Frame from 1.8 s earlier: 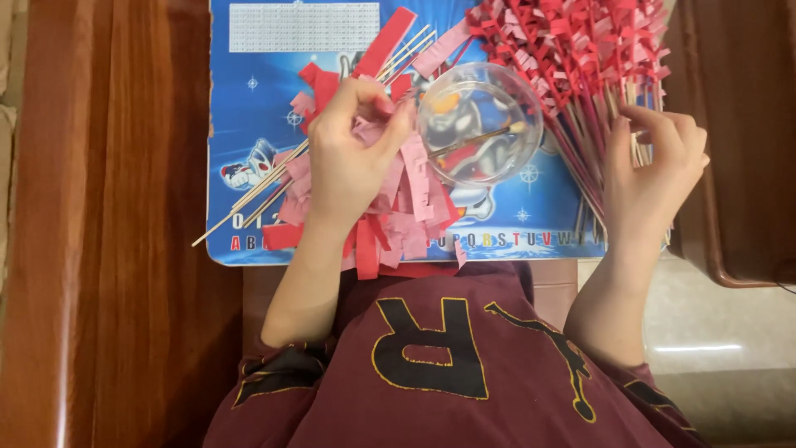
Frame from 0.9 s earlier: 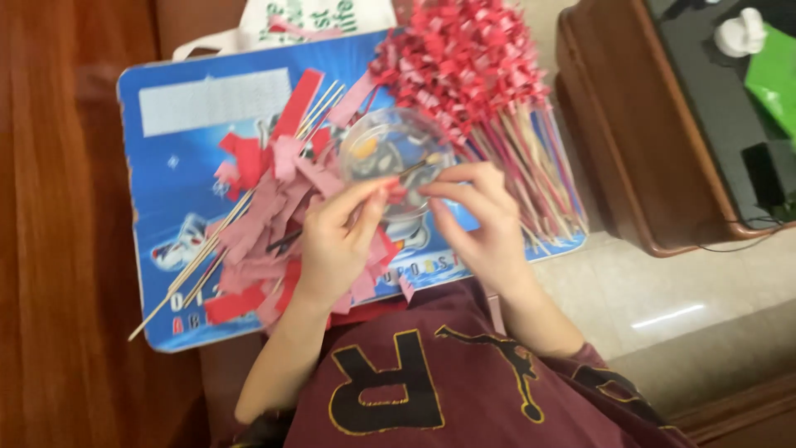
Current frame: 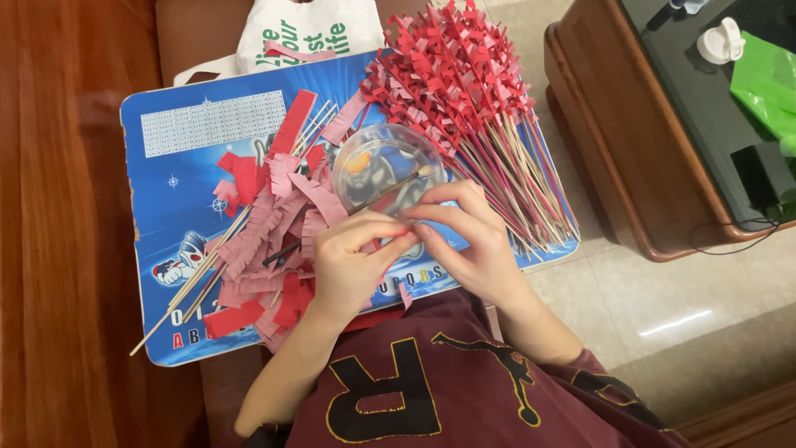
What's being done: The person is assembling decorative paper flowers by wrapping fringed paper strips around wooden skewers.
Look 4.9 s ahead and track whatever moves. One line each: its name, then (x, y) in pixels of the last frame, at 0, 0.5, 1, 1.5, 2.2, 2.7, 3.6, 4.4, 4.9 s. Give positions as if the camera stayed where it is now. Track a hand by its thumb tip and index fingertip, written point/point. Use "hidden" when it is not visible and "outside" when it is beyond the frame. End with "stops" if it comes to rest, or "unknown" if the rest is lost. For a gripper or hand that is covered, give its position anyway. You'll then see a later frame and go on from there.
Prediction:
left hand: (410, 235)/(404, 226) (413, 238)/(410, 228) (409, 231)/(411, 225) (412, 234)/(413, 207) (364, 219)/(420, 209) (347, 196)/(415, 192) (415, 217)/(406, 197) (357, 175)/(358, 169) (228, 177)/(219, 164)
right hand: (420, 231)/(412, 212) (424, 230)/(413, 216) (429, 227)/(417, 211) (444, 221)/(435, 186) (416, 220)/(422, 203) (455, 203)/(467, 190) (456, 196)/(436, 160) (475, 179)/(481, 135) (475, 167)/(468, 156)

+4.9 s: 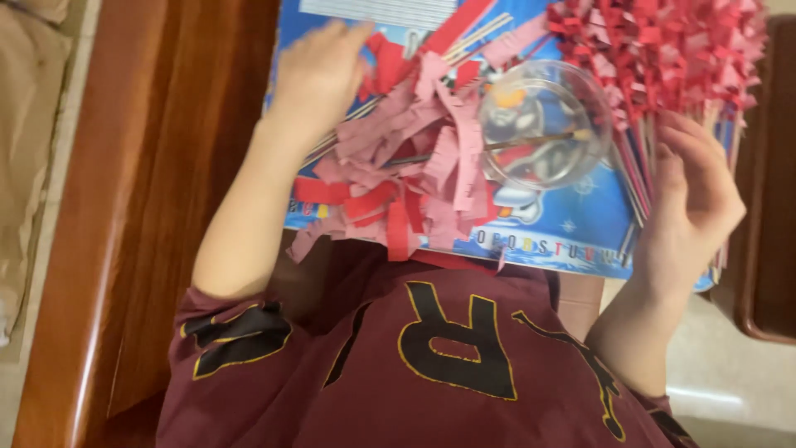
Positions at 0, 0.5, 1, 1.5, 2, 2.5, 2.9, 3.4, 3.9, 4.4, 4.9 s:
wooden skewer: hidden hidden (353, 97) (318, 59) outside (548, 74) (719, 119) (718, 152) (635, 144) (674, 169) (653, 154)
pink and red fringed paper strip: hidden hidden hidden hidden hidden hidden (464, 138) (455, 152) (465, 87) (601, 100) (647, 102)
flat red paper strip: (456, 25) (456, 25) (443, 28) (422, 31) (424, 42) stops
left hand: (364, 59)/(361, 41) (358, 122)/(351, 110) (361, 99)/(363, 78) (325, 70)/(329, 58) (217, 54)/(227, 19) (484, 114)/(538, 89) (434, 118)/(446, 107) (436, 109)/(446, 99) (449, 65)/(451, 22) (573, 104)/outside (627, 130)/(666, 34)
right hand: (667, 150)/(663, 134) (627, 144)/(621, 128) (623, 149)/(617, 139) (618, 150)/(617, 138) (604, 147)/(601, 137) (591, 108)/(595, 106) (617, 108)/(608, 102) (579, 113)/(577, 105) (622, 133)/(620, 100) (708, 144)/(664, 115) (645, 115)/(643, 104)

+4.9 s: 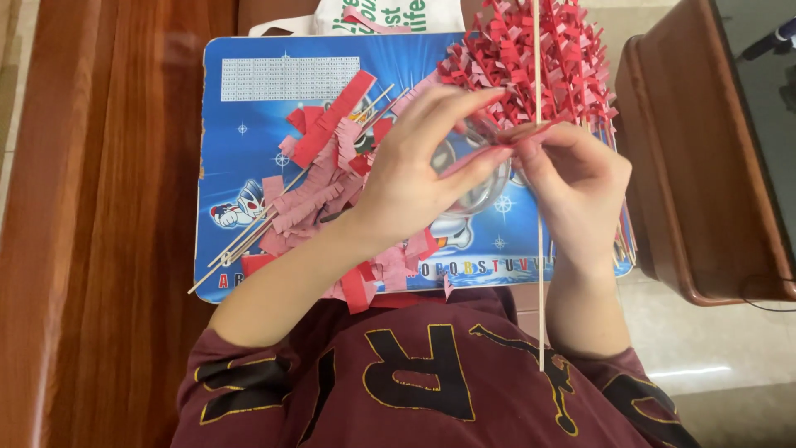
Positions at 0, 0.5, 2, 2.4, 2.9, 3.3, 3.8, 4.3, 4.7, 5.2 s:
wooden skewer: (540, 174) (547, 154) (534, 156) (536, 153) (536, 155) (529, 167) (527, 176) (526, 183) (529, 173) (535, 179)
pink and red fringed paper strip: (516, 137) (504, 173) (539, 73) (536, 82) (545, 74) (546, 97) (550, 138) (541, 147) (542, 159) (544, 167)
left hand: (505, 162)/(502, 91) (502, 87)/(509, 72) (498, 61)/(506, 36) (505, 66)/(513, 38) (502, 67)/(513, 42) (499, 75)/(507, 49) (499, 91)/(511, 76) (506, 100)/(516, 91) (509, 95)/(521, 77) (523, 115)/(537, 88)
right hand: (524, 145)/(521, 137) (538, 151)/(534, 131) (536, 192)/(545, 159) (536, 189)/(547, 157) (538, 194)/(547, 161) (528, 199)/(539, 169) (531, 208)/(535, 182) (531, 211)/(535, 187) (532, 197)/(535, 179) (538, 197)/(536, 183)

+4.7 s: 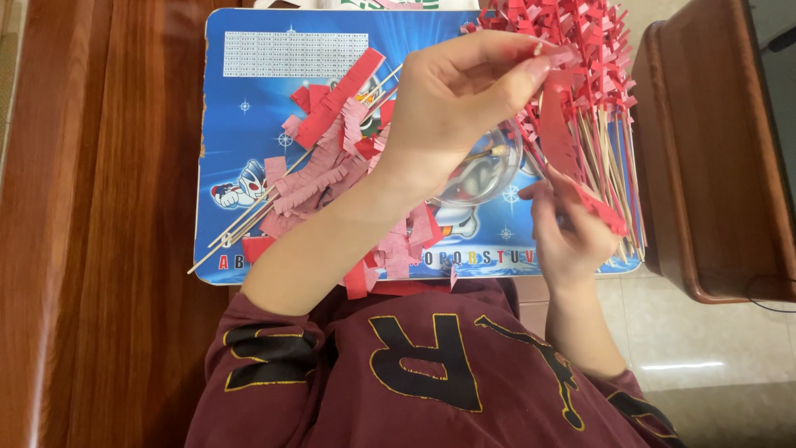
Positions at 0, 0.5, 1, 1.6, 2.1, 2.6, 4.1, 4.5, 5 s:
wooden skewer: (544, 162) (550, 168) (559, 159) (534, 165) (509, 185) (496, 196) (489, 202) stops
pink and red fringed paper strip: (562, 147) (565, 156) (596, 128) (567, 122) (516, 152) (509, 143) (465, 178) (471, 170) (470, 167)
left hand: (532, 76)/(546, 57) (547, 98)/(563, 69) (535, 69)/(564, 61) (532, 70)/(551, 53) (478, 89)/(504, 85) (470, 111)/(493, 105) (474, 133)/(496, 122) (461, 119)/(472, 82) (461, 125)/(489, 123)
right hand: (543, 187)/(548, 168) (549, 187)/(549, 173) (552, 193)/(556, 161) (533, 198)/(532, 163) (515, 201)/(504, 170) (506, 206)/(479, 186) (504, 218)/(488, 228) (491, 214)/(490, 212) (500, 213)/(483, 221)

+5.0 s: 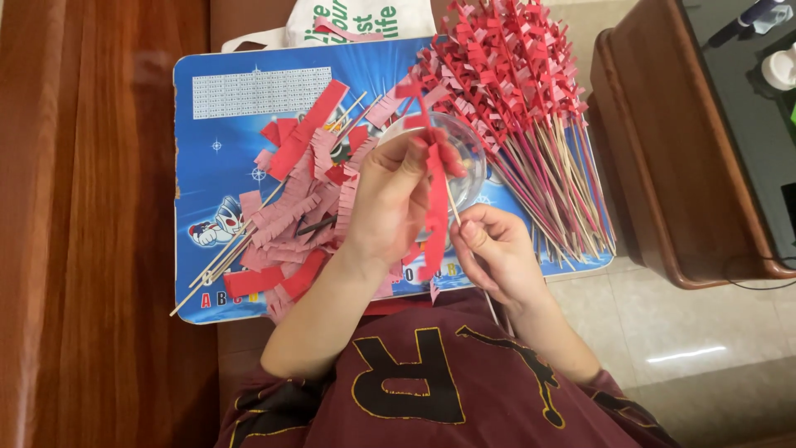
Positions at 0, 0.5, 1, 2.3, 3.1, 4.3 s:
wooden skewer: (454, 209) (463, 206) (457, 200) (445, 193) (454, 190) (456, 177)
pink and red fringed paper strip: (435, 184) (457, 181) (459, 174) (436, 160) (447, 152) (445, 139)
left hand: (416, 147)/(444, 143) (432, 155)/(455, 153) (436, 165)/(449, 143) (421, 155)/(444, 143) (434, 161)/(452, 142) (440, 158)/(459, 144)
right hand: (472, 223)/(457, 232) (484, 229)/(471, 246) (478, 228)/(460, 239) (467, 224)/(446, 227) (480, 221)/(467, 244) (480, 211)/(462, 223)

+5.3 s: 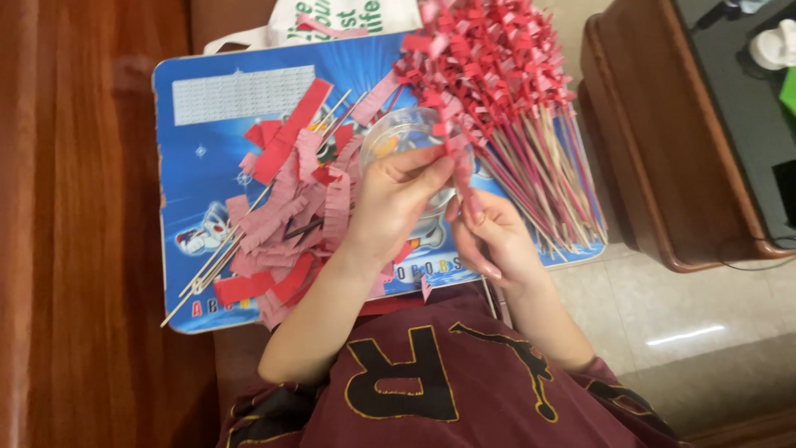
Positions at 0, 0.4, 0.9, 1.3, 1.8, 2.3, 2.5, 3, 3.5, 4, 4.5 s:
wooden skewer: (458, 168) (435, 157) (439, 151) (444, 146) (445, 157) (405, 147) (406, 145) (405, 143) (408, 148) (428, 163) (409, 147)
pink and red fringed paper strip: (449, 124) (414, 107) (425, 105) (430, 94) (427, 103) (379, 97) (379, 87) (375, 85) (380, 90) (400, 104) (384, 107)
left hand: (444, 165)/(457, 153) (427, 152)/(431, 138) (428, 157)/(451, 154) (436, 164)/(454, 155) (436, 161)/(448, 147) (396, 143)/(400, 130) (395, 142)/(400, 129) (395, 143)/(401, 130) (395, 141)/(400, 127) (413, 147)/(420, 138) (395, 141)/(401, 130)
right hand: (473, 204)/(453, 219) (455, 206)/(444, 196) (460, 207)/(442, 204) (469, 204)/(446, 216) (470, 191)/(447, 204) (442, 185)/(437, 173) (440, 188)/(434, 178) (446, 185)/(442, 173) (467, 173)/(453, 167) (475, 178)/(455, 168) (449, 185)/(439, 181)

